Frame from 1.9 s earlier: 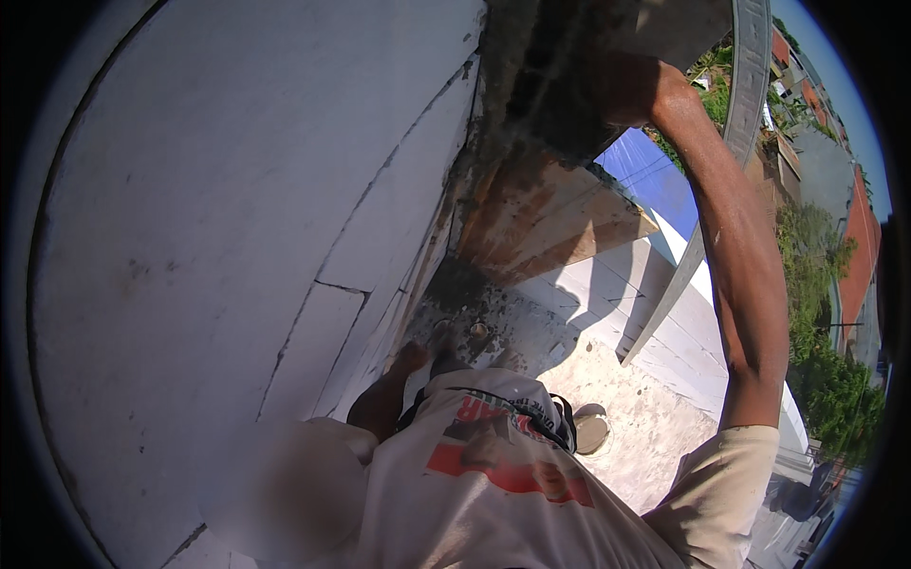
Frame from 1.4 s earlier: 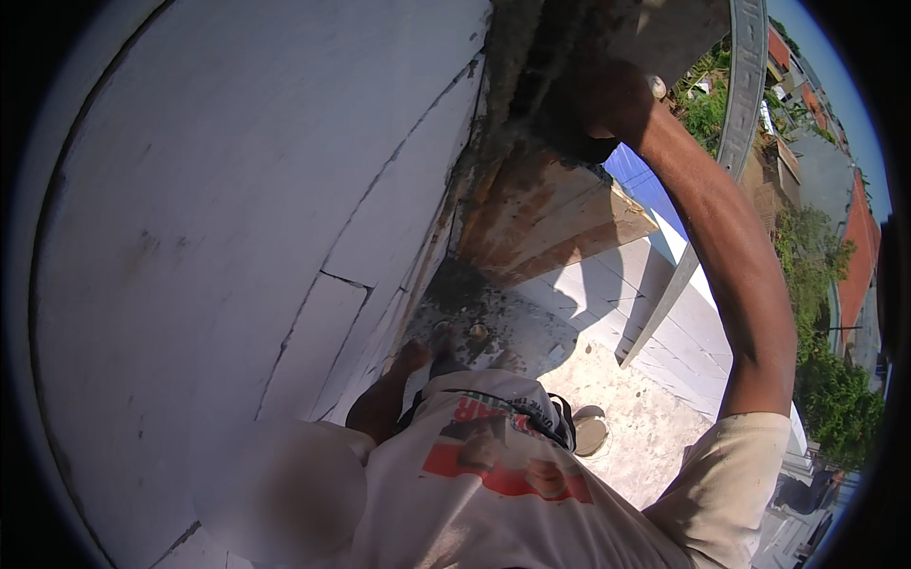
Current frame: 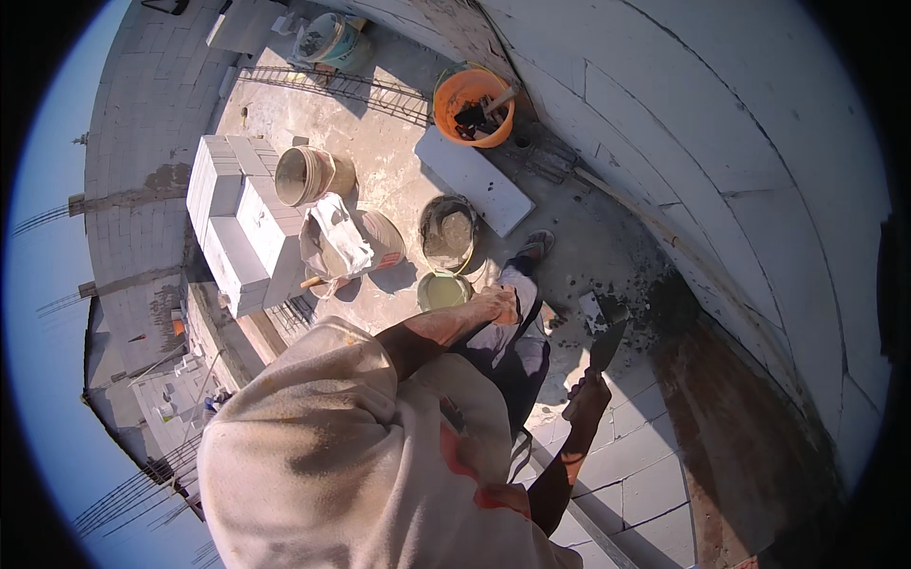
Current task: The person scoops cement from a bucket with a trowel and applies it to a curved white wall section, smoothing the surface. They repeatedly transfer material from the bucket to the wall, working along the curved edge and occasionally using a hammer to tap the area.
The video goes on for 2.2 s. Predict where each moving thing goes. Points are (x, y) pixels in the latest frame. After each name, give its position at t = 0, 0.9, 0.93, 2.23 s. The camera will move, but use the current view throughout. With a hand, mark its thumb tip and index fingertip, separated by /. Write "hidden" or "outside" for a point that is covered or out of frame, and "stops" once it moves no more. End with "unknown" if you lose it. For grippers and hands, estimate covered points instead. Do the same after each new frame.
pointed steel trowel: (604, 349) (482, 251) (482, 249) (485, 233)
wooden-handled claw hammer: (495, 104) (495, 104) (495, 104) (519, 283)
left hand: (520, 306)/(512, 301) (493, 277)/(496, 289) (493, 277)/(495, 289) (470, 286)/(470, 277)
right hand: (594, 370)/(589, 376) (522, 129)/(518, 113) (520, 117)/(514, 101) (512, 343)/(530, 334)

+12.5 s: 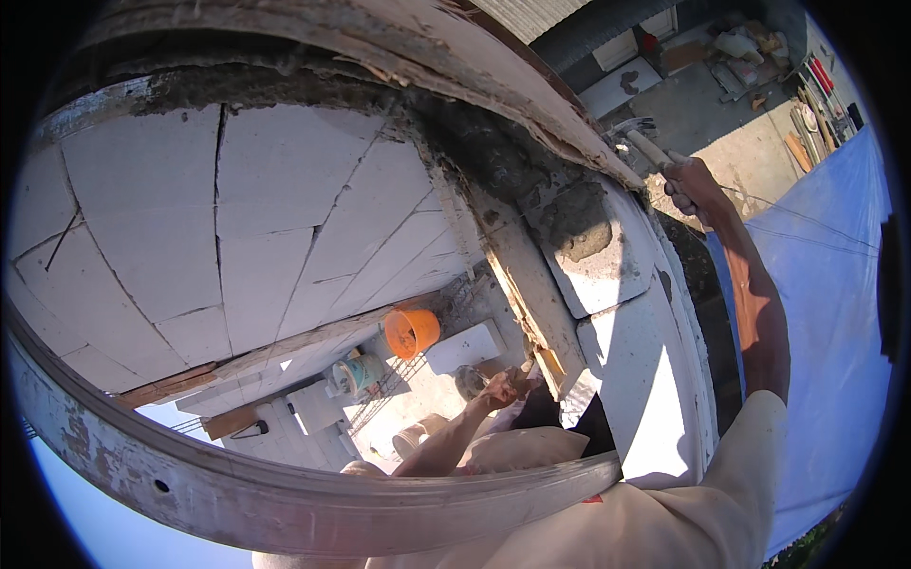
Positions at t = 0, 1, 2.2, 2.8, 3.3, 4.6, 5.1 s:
pointed steel trowel: hidden (499, 322) (566, 416) (611, 472) (600, 473) (454, 318) (505, 353)
wooden-handled claw hammer: (649, 148) outside (633, 408) (633, 408) (633, 408) hidden hidden
small pale-rimmed cement bucket: hidden (601, 447) (601, 447) (601, 447) (601, 447) (526, 341) (543, 328)
right hand: (672, 165)/(665, 155) (589, 543)/(592, 558) (541, 440)/(539, 432) (588, 462)/(589, 464) (574, 461)/(579, 461) (449, 375)/(459, 364) (529, 389)/(537, 382)

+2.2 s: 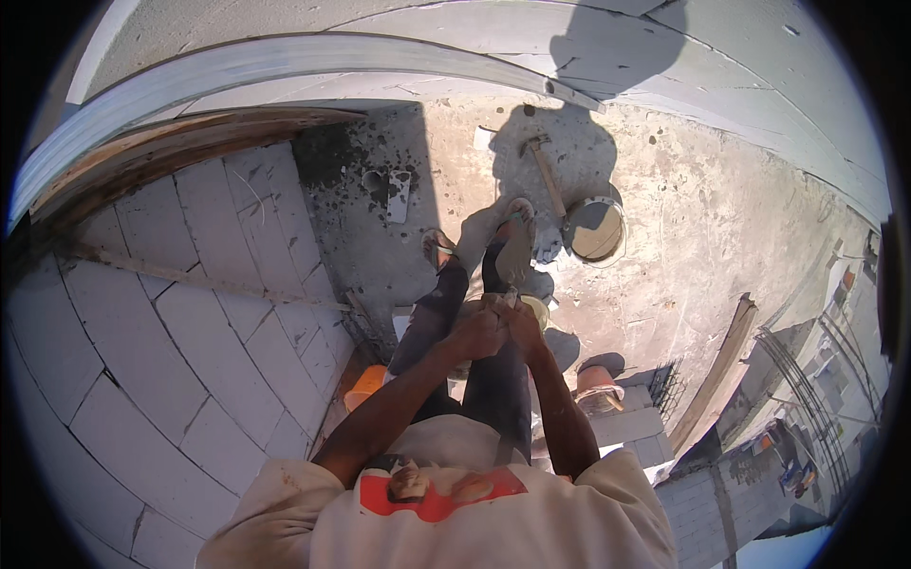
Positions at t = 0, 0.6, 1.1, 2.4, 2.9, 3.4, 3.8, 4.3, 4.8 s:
pointed steel trowel: (480, 253) (628, 227) (598, 230) (167, 310) (251, 282) (286, 310) (197, 352) (47, 298) (272, 273)
small pale-rimmed cement bucket: (594, 229) (594, 229) (594, 229) (354, 268) (353, 243) (347, 238) (339, 246) (339, 249) (350, 225)
left hand: (508, 332)/(497, 318) (447, 312)/(442, 311) (473, 345)/(459, 333) (311, 371)/(308, 363) (301, 372)/(296, 364) (296, 367)/(297, 363) (299, 355)/(306, 353) (292, 354)/(300, 353) (293, 355)/(291, 350)
right hand: (500, 298)/(493, 298) (601, 254)/(606, 254) (563, 264)/(570, 258) (225, 356)/(223, 339) (255, 263)/(247, 249) (287, 300)/(286, 275) (179, 340)/(178, 304) (52, 296)/(58, 279) (275, 261)/(267, 250)

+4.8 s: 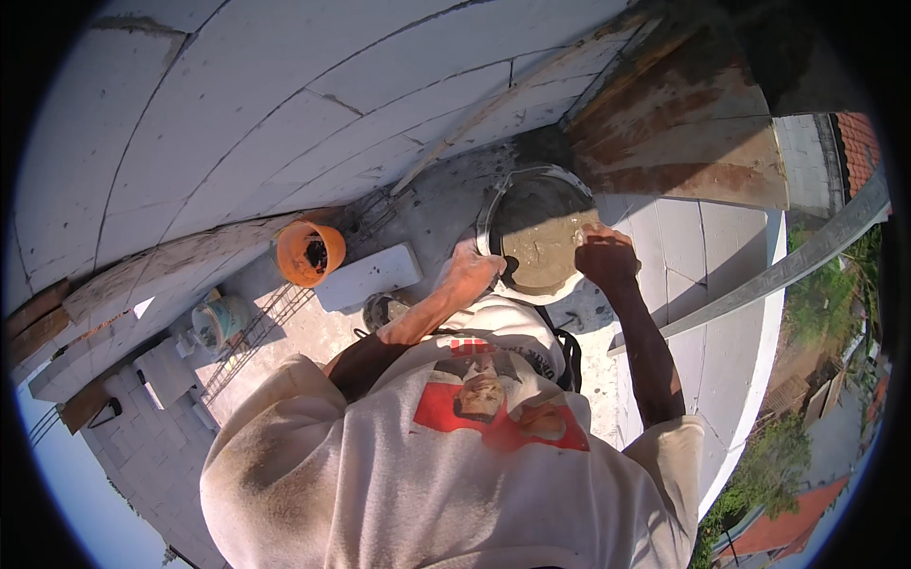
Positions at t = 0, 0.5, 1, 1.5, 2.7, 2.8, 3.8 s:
pointed steel trowel: (564, 236) (544, 240) (608, 150) (648, 119) (567, 220) (570, 211) (574, 230)
small pale-rimmed cement bucket: (538, 235) (531, 229) (518, 220) (531, 225) (529, 223) (526, 221) (544, 231)
right hand: (582, 249)/(587, 240) (575, 257)/(584, 251) (680, 197)/(681, 195) (684, 193)/(694, 181) (610, 251)/(617, 239) (617, 248)/(623, 234) (604, 240)/(606, 233)

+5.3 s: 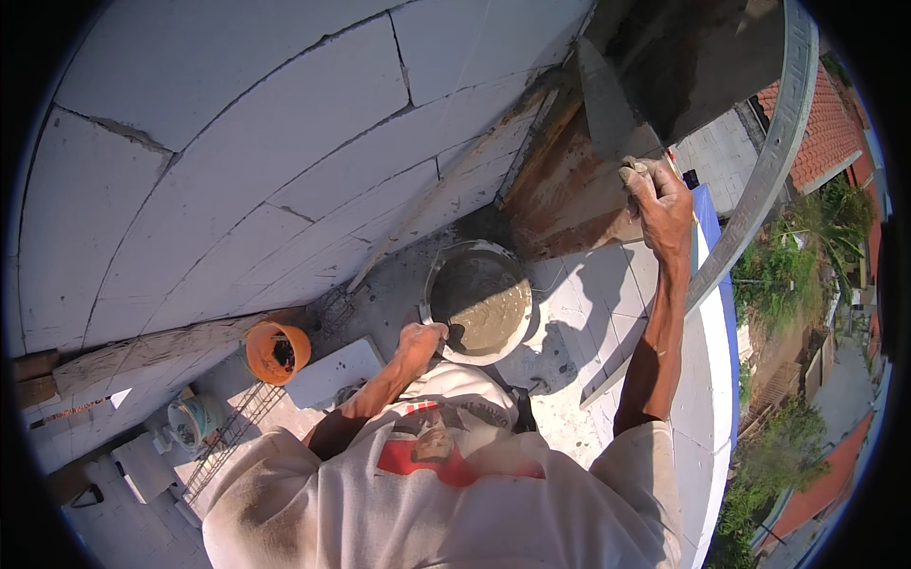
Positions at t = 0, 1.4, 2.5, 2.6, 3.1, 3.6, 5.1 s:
pointed steel trowel: (609, 114) (495, 328) (535, 285) (530, 302) (496, 321) (498, 307) (493, 323)
left hand: (444, 330)/(440, 339) (448, 336)/(446, 334) (450, 337)/(444, 340) (453, 340)/(447, 331) (454, 339)/(454, 330) (449, 330)/(445, 338) (456, 338)/(457, 330)
right hand: (626, 173)/(627, 171) (524, 346)/(532, 332) (573, 316)/(577, 308) (563, 326)/(566, 324) (507, 341)/(515, 324) (537, 335)/(544, 322) (508, 340)/(514, 325)

